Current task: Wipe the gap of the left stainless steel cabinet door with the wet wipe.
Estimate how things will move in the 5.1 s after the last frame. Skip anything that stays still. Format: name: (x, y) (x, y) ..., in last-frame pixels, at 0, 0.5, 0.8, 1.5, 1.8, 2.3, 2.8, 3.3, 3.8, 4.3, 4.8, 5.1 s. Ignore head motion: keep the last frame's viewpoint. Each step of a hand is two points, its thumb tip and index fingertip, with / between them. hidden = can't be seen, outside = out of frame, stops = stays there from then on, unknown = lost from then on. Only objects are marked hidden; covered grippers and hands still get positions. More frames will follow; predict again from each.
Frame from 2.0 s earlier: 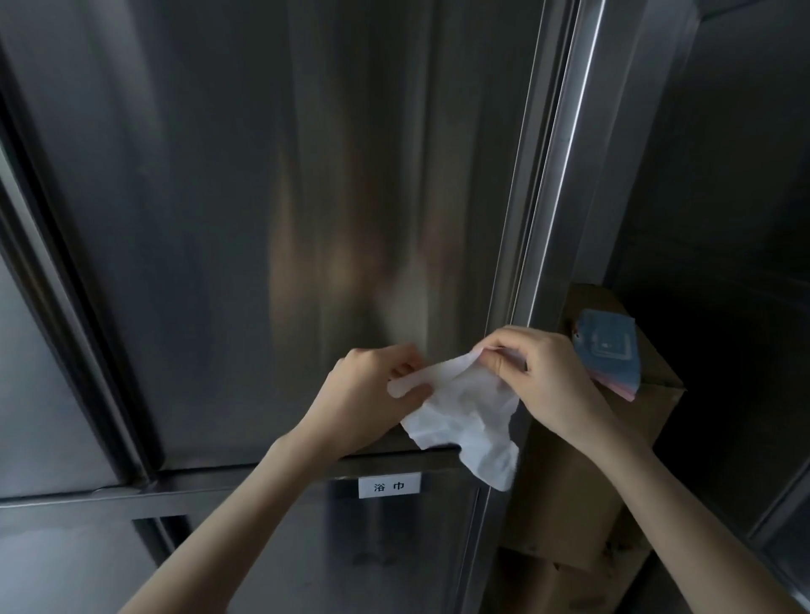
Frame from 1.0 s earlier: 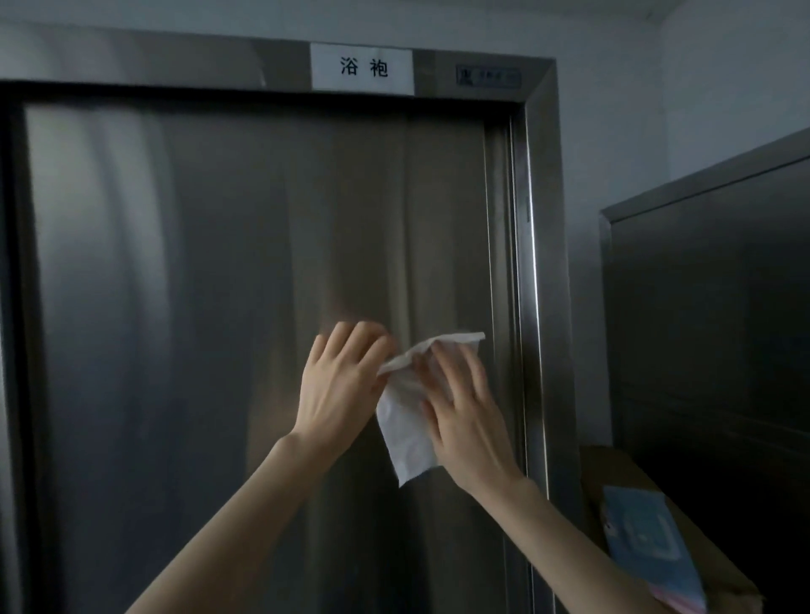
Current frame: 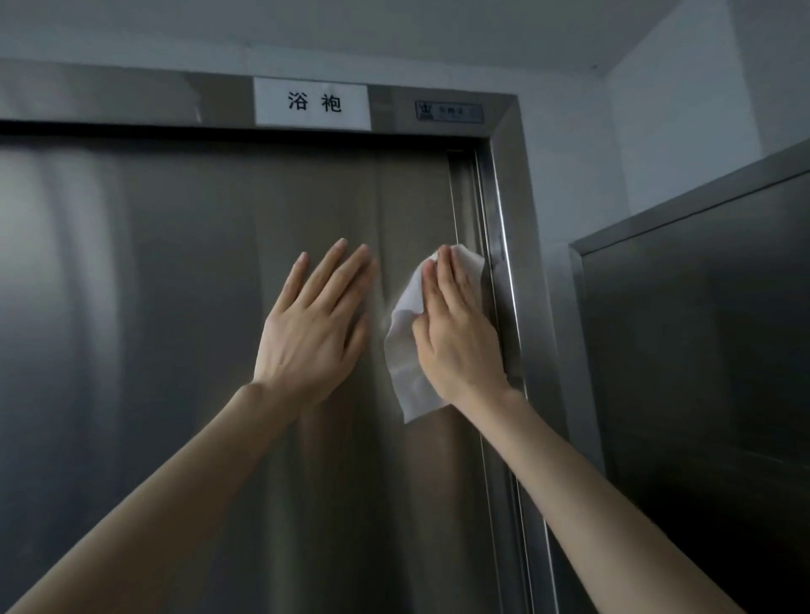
white wet wipe: (424, 332) (432, 342) (425, 291) (423, 231) (426, 242) (425, 265) (439, 434) (454, 526) outside outside outside outside
left hand: (364, 308)/(366, 259) (360, 312)/(359, 262) (372, 277)/(358, 214) (373, 276)/(358, 216) (373, 278)/(359, 218) (382, 356)/(362, 293) (388, 505)/(371, 437) (394, 519)/(370, 454) outside/(394, 581) stops
right hand: (417, 304)/(434, 257) (431, 320)/(442, 279) (419, 265)/(437, 225) (426, 194)/(444, 155) (425, 207)/(444, 168) (421, 231)/(444, 194) (433, 402)/(455, 359) (452, 495)/(473, 450) (468, 603)/(493, 550) outside outside outside

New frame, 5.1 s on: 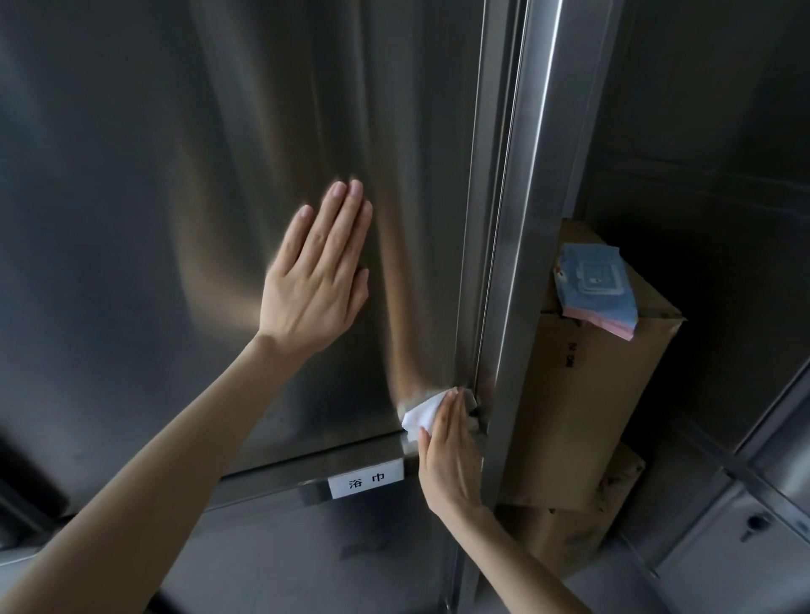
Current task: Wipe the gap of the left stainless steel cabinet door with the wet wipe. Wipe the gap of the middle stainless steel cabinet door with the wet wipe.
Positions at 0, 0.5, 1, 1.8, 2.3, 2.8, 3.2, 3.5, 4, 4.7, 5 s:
white wet wipe: (433, 415) (428, 287) (430, 73) outside outside outside (542, 128) (531, 177) (504, 341) (526, 352) (662, 471)
left hand: (359, 258)/(357, 195) (349, 240)/(354, 176) (350, 8)/outside outside outside outside (373, 141)/(355, 54) (379, 232)/(367, 167) (387, 382)/(384, 332) (403, 400)/(420, 347) (515, 423)/(540, 362)
right hand: (431, 414)/(446, 401) (429, 269)/(463, 226) (432, 37)/outside outside outside outside (499, 121)/(528, 37) (501, 168)/(524, 101) (483, 335)/(484, 306) (538, 349)/(534, 314) (678, 465)/(655, 429)

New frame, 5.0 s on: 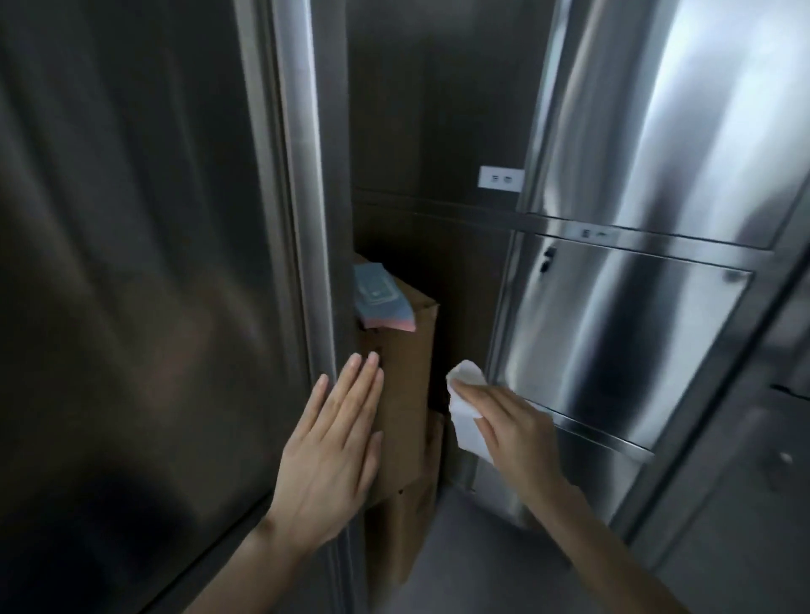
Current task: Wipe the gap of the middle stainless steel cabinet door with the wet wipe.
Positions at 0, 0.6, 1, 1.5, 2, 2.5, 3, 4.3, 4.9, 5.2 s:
white wet wipe: (470, 408) (712, 415) outside (763, 263) (661, 139) (607, 65) (591, 69) outside outside (571, 12)
left hand: (376, 426)/(376, 370) (612, 400)/(620, 376) (719, 345)/(713, 326) (685, 257)/(686, 241) (587, 174)/(589, 160) (558, 132)/(555, 111) (540, 112)/(538, 81) (548, 60)/(546, 15) (546, 58)/(547, 14) (545, 64)/(543, 22)
right hand: (476, 399)/(457, 383) (720, 391)/(720, 388) outside (774, 244)/(769, 244) (675, 125)/(673, 118) (626, 39)/(622, 42) (587, 80)/(602, 49) (565, 19)/outside outside (560, 43)/(566, 6)

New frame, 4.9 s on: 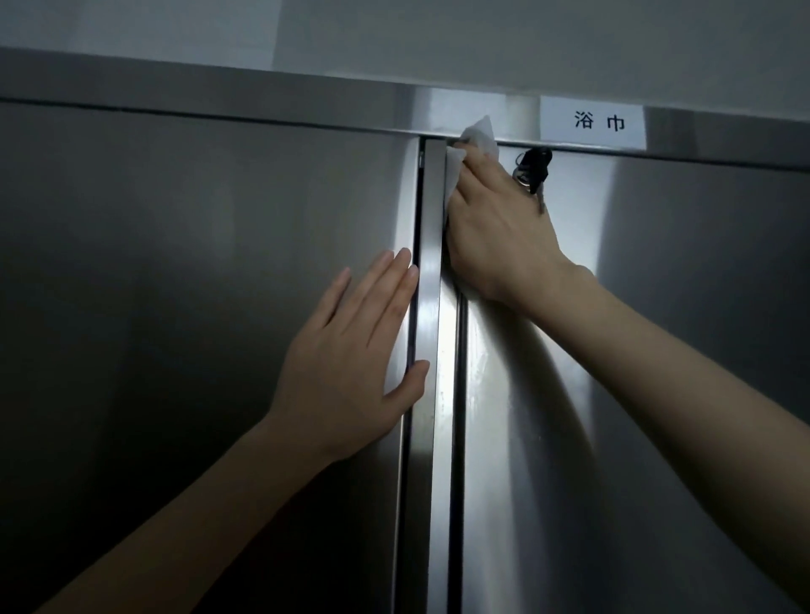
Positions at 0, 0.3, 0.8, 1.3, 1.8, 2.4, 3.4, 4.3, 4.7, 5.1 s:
white wet wipe: (464, 162) (459, 273) (450, 456) (459, 437) (470, 353) (459, 530) outside outside outside outside
left hand: (419, 352)/(405, 268) (416, 363)/(397, 280) (400, 483)/(384, 388) (399, 480)/(386, 387) (403, 479)/(385, 384) (384, 613)/(363, 498) outside outside outside outside
right hand: (456, 200)/(438, 148) (444, 326)/(443, 261) (440, 481)/(437, 439) (459, 460)/(465, 405) (456, 391)/(472, 338) (434, 603)/(439, 519) outside outside outside outside

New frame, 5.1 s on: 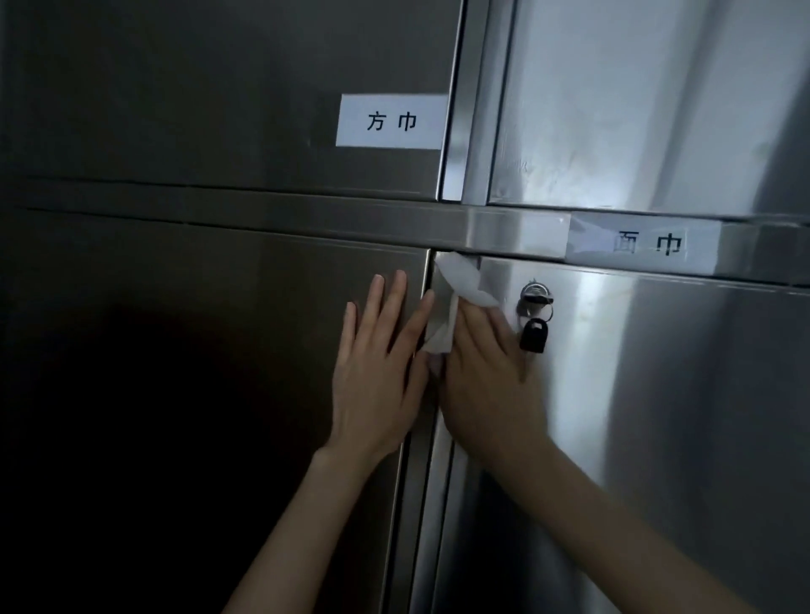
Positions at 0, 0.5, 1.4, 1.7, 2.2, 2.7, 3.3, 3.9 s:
white wet wipe: (454, 304) (458, 285) (441, 253) (437, 302) (427, 336) (426, 456) (413, 538) (429, 606)
left hand: (420, 341)/(425, 290) (417, 347)/(424, 291) (399, 346)/(403, 291) (402, 372)/(402, 318) (400, 366)/(387, 315) (371, 436)/(375, 391) (366, 563)/(364, 507) (375, 574)/(364, 514)
right hand: (446, 347)/(448, 290) (447, 317)/(463, 257) (426, 297)/(445, 235) (416, 351)/(429, 288) (418, 375)/(432, 325) (409, 501)/(419, 447) (391, 581)/(415, 527) outside/(441, 568)

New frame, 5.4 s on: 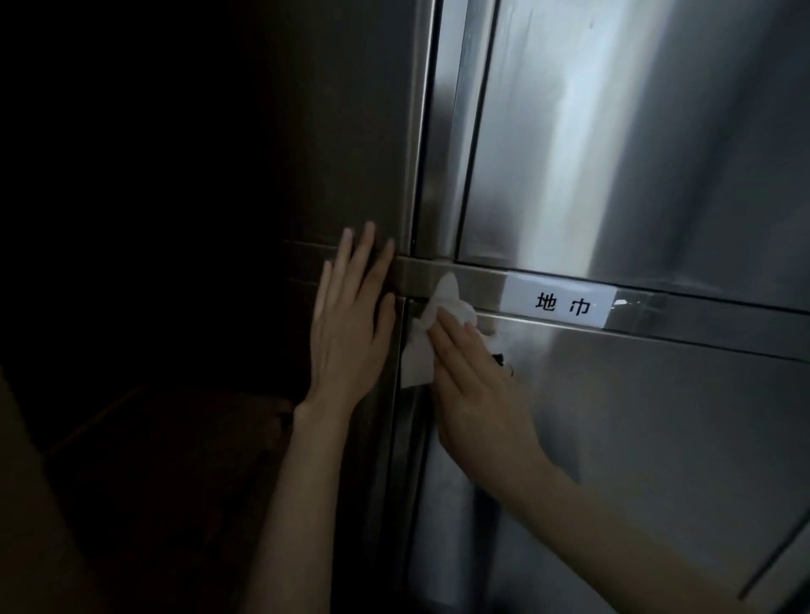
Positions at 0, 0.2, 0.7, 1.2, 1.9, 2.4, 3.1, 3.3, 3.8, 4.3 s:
white wet wipe: (438, 332) (439, 388) (445, 420) (451, 418) (450, 349) (436, 465) (418, 416) (413, 451) (432, 472) (437, 443)
left hand: (382, 290)/(383, 236) (391, 371)/(389, 326) (393, 383)/(395, 336) (386, 386)/(398, 342) (385, 409)/(394, 359) (386, 413)/(395, 366) (355, 414)/(392, 372) (359, 412)/(393, 372) (374, 409)/(394, 366) (378, 410)/(397, 372)
right hand: (453, 375)/(438, 335) (444, 419)/(430, 380) (423, 451)/(420, 416) (433, 445)/(426, 397) (427, 379)/(426, 337) (415, 499)/(414, 467) (392, 433)/(406, 403) (388, 473)/(403, 440) (414, 481)/(421, 457) (415, 445)/(419, 424)

